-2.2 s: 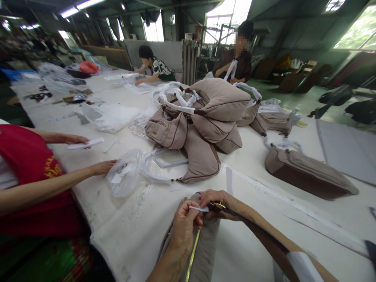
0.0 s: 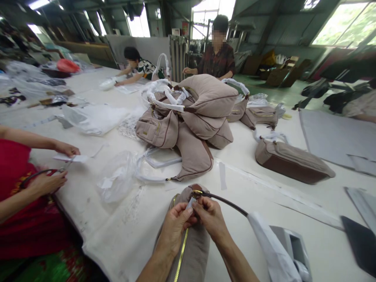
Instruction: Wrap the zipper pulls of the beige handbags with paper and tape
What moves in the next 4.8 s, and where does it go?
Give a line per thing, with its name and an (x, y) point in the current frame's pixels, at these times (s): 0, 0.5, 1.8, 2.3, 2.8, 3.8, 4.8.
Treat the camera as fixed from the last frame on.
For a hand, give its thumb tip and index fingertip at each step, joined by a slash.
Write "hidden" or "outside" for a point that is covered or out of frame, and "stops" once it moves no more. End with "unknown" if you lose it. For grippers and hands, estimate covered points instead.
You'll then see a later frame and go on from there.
beige handbag with loosely wrapped brown strap: (189, 243) (200, 235) hidden (203, 248) (190, 254) (181, 249) (183, 250)
piece of clear tape: hidden hidden outside outside (221, 236) (191, 207) hidden
left hand: (194, 208)/(193, 208) (197, 213)/(190, 215) unknown
right hand: (196, 202)/(202, 213) (268, 260)/(261, 260) outside outside (216, 229)/(219, 236) (191, 207)/(197, 215) (194, 208)/(193, 214)

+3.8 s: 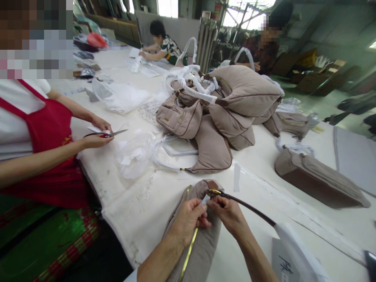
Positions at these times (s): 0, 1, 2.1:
beige handbag with loosely wrapped brown strap: (197, 239) (198, 240) (189, 235)
right hand: (208, 201)/(214, 210) (211, 203)/(209, 208) (205, 202)/(203, 204)

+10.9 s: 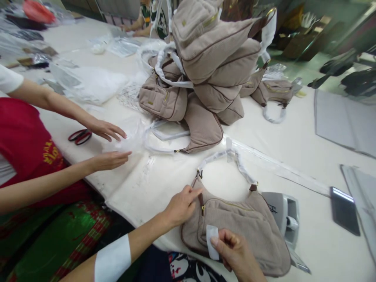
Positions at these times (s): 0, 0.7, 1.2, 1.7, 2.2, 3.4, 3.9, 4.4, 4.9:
beige handbag with tightly wrapped strap: (235, 231) (244, 233) (240, 230) (239, 229) (232, 236) (224, 235) (225, 233) (224, 230) (224, 229)
small white wrapping paper: (213, 241) (201, 244) (200, 239) (198, 225) (188, 211) (177, 206) (178, 204) stops
left hand: (194, 203)/(203, 192) (206, 217)/(201, 217) (206, 217)/(199, 214) (201, 213)/(196, 220) (190, 203)/(187, 207) (183, 202)/(178, 206) (181, 203)/(179, 204) (181, 198)/(181, 201) (179, 203)/(179, 204)
right hand: (211, 236)/(216, 248) (199, 235)/(203, 249) (199, 231)/(202, 248) (202, 218)/(198, 233) (206, 208)/(205, 199) (189, 196)/(191, 204) (186, 197)/(185, 201) (185, 201)/(185, 203) (183, 205)/(179, 205)

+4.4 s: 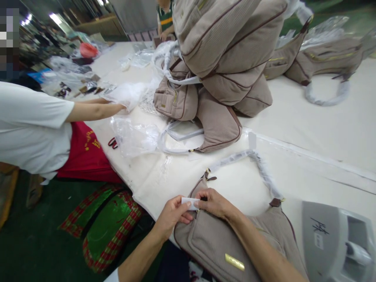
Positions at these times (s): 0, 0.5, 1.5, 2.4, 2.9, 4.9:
small white wrapping paper: (190, 204) (188, 204) (185, 203) (186, 211) (188, 220) hidden
left hand: (191, 201)/(192, 204) (189, 206)/(189, 207) (187, 204)/(187, 204) (190, 212)/(189, 211) (195, 220)/(191, 222) unknown
right hand: (196, 204)/(197, 206) (193, 209)/(189, 208) (191, 203)/(189, 209) (196, 218)/(193, 218) (198, 220)/(193, 221) outside

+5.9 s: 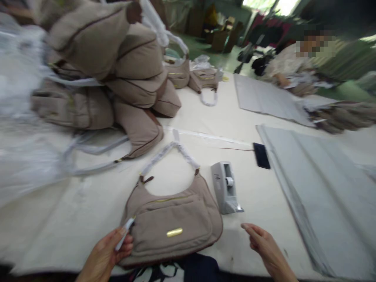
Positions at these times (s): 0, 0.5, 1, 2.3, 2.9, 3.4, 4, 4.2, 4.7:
beige handbag with tightly wrapped strap: (172, 222) (163, 224) (155, 225) (170, 219) (164, 218) (162, 218) (159, 215) (164, 216) (166, 220)
small white wrapping paper: (125, 233) (121, 233) (120, 231) (118, 230) (121, 229) (117, 229) (111, 239) (111, 238) (115, 230)
piece of clear tape: (241, 226) (123, 227) (123, 226) hidden hidden hidden hidden hidden hidden
left hand: (132, 232)/(126, 234) (121, 228)/(124, 237) (120, 227)/(123, 236) (121, 221)/(120, 232) (121, 234)/(123, 240) (117, 232)/(120, 237) (116, 224)/(116, 236) (117, 225)/(118, 234) (114, 218)/(124, 228)
right hand: (241, 225)/(241, 229) (125, 226)/(131, 230) (128, 226)/(130, 228) (126, 225)/(127, 238) (122, 215)/(123, 224) (118, 222)/(115, 226) (117, 222)/(121, 229) (129, 234)/(121, 232) (151, 203)/(145, 201)

